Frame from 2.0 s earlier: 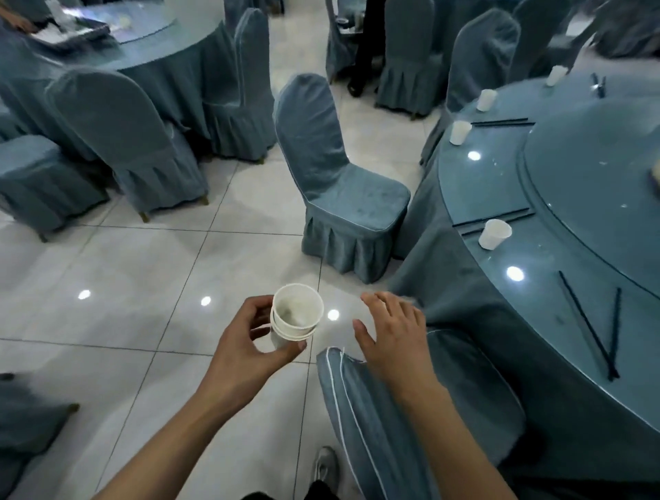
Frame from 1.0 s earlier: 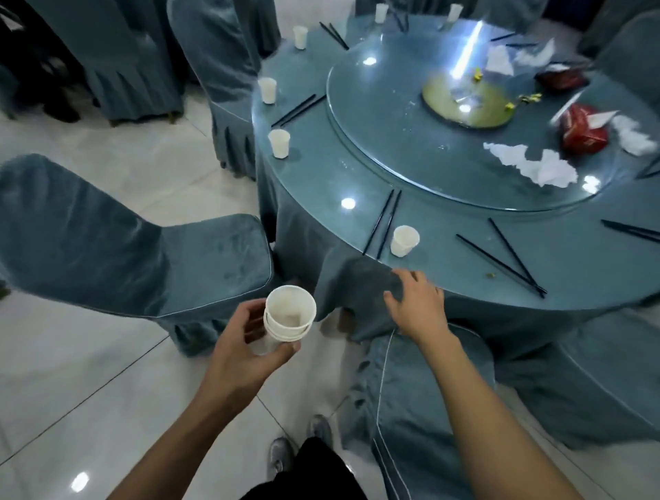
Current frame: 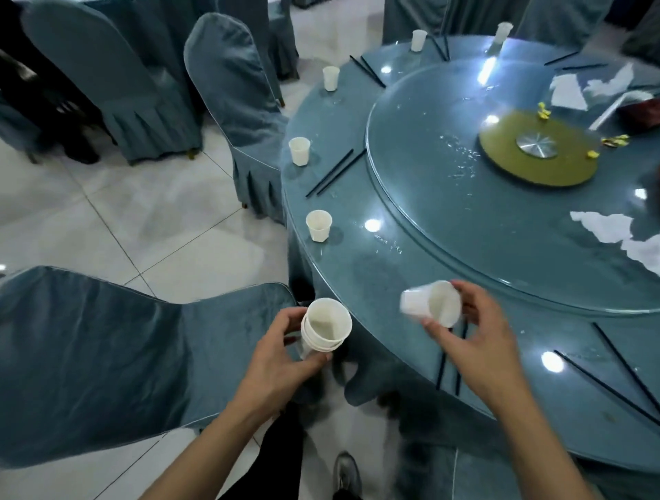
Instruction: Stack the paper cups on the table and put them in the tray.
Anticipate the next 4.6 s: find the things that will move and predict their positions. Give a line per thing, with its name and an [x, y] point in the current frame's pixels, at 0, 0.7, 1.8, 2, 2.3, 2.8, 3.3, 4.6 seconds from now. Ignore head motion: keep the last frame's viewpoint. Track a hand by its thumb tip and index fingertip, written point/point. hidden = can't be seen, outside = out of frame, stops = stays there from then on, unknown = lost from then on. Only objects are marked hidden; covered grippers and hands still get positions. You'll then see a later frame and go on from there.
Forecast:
stack of white paper cups: [324, 329] [262, 258] [65, 341] outside outside outside outside [137, 74]
white paper cup: [431, 303] [270, 256] hidden hidden hidden hidden hidden hidden
white paper cup: [319, 225] [319, 225] [31, 323] outside outside outside outside [147, 74]
left hand: [329, 356]/[316, 318] [266, 280]/[251, 249] [88, 365]/[43, 344] outside outside outside outside [125, 93]/[133, 70]
right hand: [424, 322]/[449, 288] [274, 216]/[286, 194] [13, 356]/[7, 301] outside outside outside outside [171, 132]/[192, 129]

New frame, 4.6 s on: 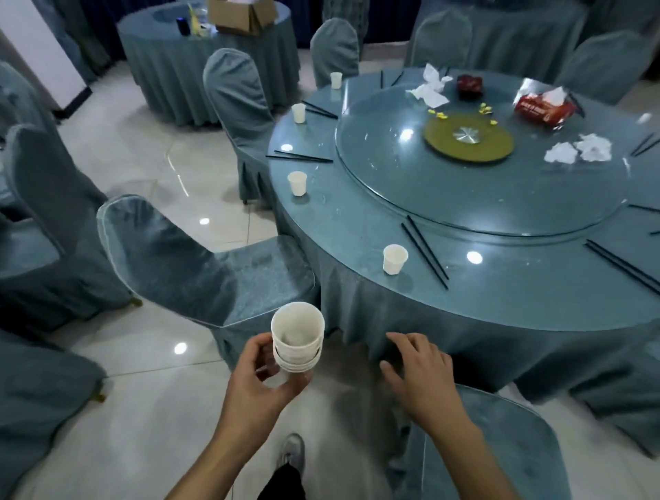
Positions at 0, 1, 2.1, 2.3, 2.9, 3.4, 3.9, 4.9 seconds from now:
stack of white paper cups: [297, 339] [314, 209] [248, 176] [243, 178] [200, 198] [85, 212] outside [106, 96]
white paper cup: [298, 327] [316, 202] hidden hidden hidden hidden hidden hidden
white paper cup: [394, 259] [395, 253] [253, 176] [248, 178] hidden hidden hidden hidden
white paper cup: [298, 183] [298, 183] [298, 182] [302, 191] [211, 172] [88, 199] [17, 227] [125, 107]
left hand: [308, 378]/[287, 340] [318, 230]/[306, 209] [248, 189]/[240, 174] [244, 190]/[235, 176] [207, 209]/[195, 195] [94, 225]/[73, 207] outside [103, 109]/[101, 95]
right hand: [384, 358]/[390, 331] [384, 254]/[404, 247] [285, 176]/[298, 160] [290, 186]/[300, 176] [198, 159]/[198, 145] [56, 195]/[57, 172] [28, 213]/[34, 200] [141, 117]/[153, 109]

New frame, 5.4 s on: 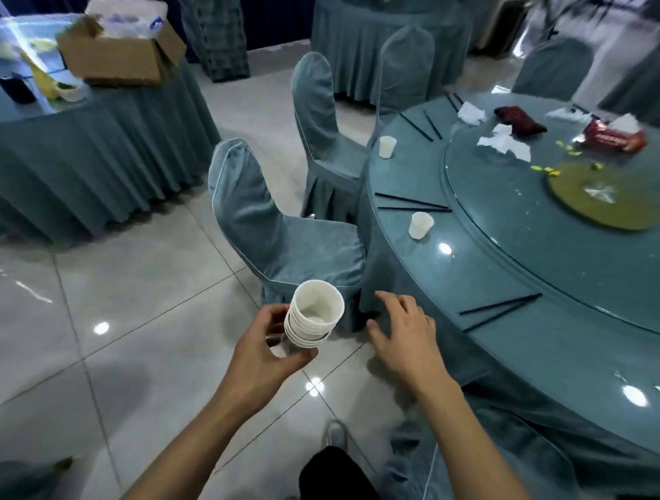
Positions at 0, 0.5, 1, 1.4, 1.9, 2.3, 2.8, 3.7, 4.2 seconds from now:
stack of white paper cups: [311, 315] [343, 201] [335, 179] [294, 162] [195, 141] [198, 115] [256, 88] [323, 70] [347, 67]
white paper cup: [318, 304] [346, 194] [338, 174] hidden hidden hidden hidden hidden hidden
white paper cup: [421, 225] [421, 225] [418, 220] [314, 119] [188, 114] [206, 112] [263, 86] [330, 72] [354, 69]
left hand: [316, 352]/[298, 313] [346, 225]/[334, 198] [338, 194]/[325, 178] [294, 180]/[286, 160] [193, 156]/[187, 140] [194, 129]/[190, 114] [246, 99]/[249, 87] [308, 77]/[319, 68] [334, 73]/[343, 65]
right hand: [372, 319]/[379, 291] [404, 222]/[412, 209] [409, 222]/[423, 214] [316, 122]/[322, 104] [176, 117]/[188, 97] [215, 94]/[221, 88] [276, 96]/[288, 97] [350, 108]/[363, 111] [380, 138]/[393, 144]

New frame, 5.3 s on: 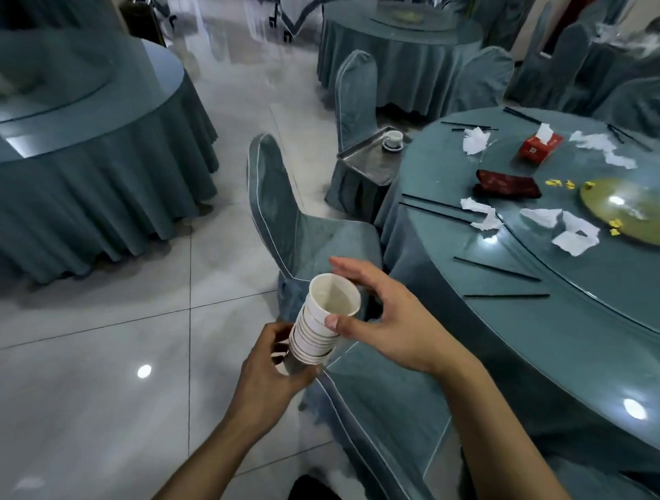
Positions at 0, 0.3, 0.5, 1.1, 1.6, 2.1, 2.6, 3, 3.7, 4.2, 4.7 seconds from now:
stack of white paper cups: [318, 330] [269, 285] [242, 246] [223, 178] [260, 146] [300, 122] [342, 116] [360, 134] [403, 157] [414, 170] [414, 164]
white paper cup: [331, 301] [263, 243] [234, 194] [205, 119] [247, 90] [295, 66] [341, 62] [371, 86] hidden hidden hidden
left hand: [322, 368]/[300, 327] [257, 296]/[242, 268] [229, 237]/[216, 215] [195, 146]/[189, 132] [231, 108]/[231, 97] [277, 76]/[281, 72] [320, 69]/[326, 65] [351, 88]/[354, 88] [398, 121]/[402, 117] [410, 139]/[417, 136] [411, 133]/[418, 132]
right hand: [327, 319]/[331, 262] [281, 215]/[282, 201] [266, 188]/[271, 174] [243, 133]/[250, 124] [265, 97]/[276, 92] [304, 79]/[314, 75] [343, 64]/[352, 60] [367, 80]/[374, 70] [409, 115]/[418, 113] [416, 140]/[423, 142] [415, 136]/[423, 135]

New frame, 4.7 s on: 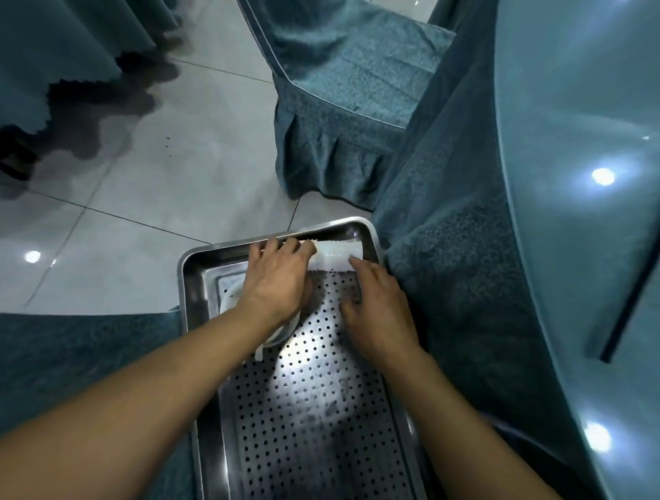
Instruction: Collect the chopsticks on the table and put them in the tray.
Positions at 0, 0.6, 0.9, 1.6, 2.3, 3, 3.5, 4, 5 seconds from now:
stack of white paper cups: [330, 256] [321, 262] [316, 265] stops
pair of black chopsticks: [631, 304] [631, 304] [631, 304] outside [593, 313] [595, 353] [639, 343] [613, 424] hidden
left hand: [305, 273]/[312, 243] [411, 355]/[423, 277] [653, 488]/outside outside [633, 486]/[620, 426] outside/[645, 489] outside outside unknown
right hand: [344, 295]/[353, 254] [483, 426]/[511, 322] outside outside outside outside outside outside unknown

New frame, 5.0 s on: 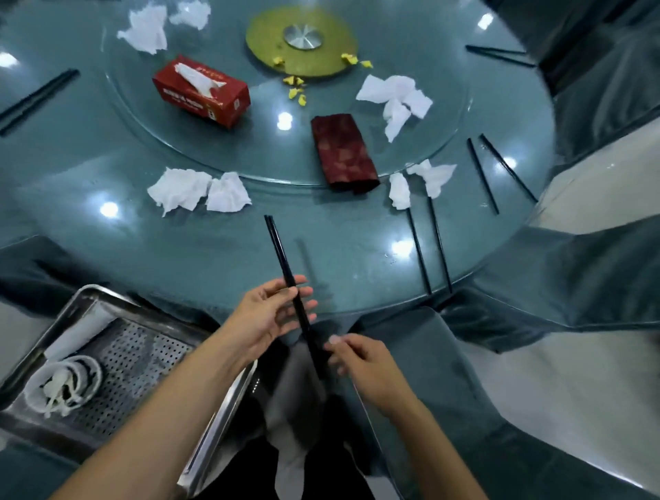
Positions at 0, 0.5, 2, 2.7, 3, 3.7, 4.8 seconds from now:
pair of black chopsticks: [292, 289] [357, 311] [517, 465] outside outside outside [573, 224]
pair of black chopsticks: [429, 245] [441, 243] outside outside outside outside [642, 195]
left hand: [297, 295]/[307, 284] [356, 302]/[363, 292] [531, 473]/[536, 457] outside outside outside [581, 227]/[573, 220]
right hand: [329, 339]/[331, 360] [433, 285]/[450, 280] outside outside outside outside [535, 191]/[532, 184]

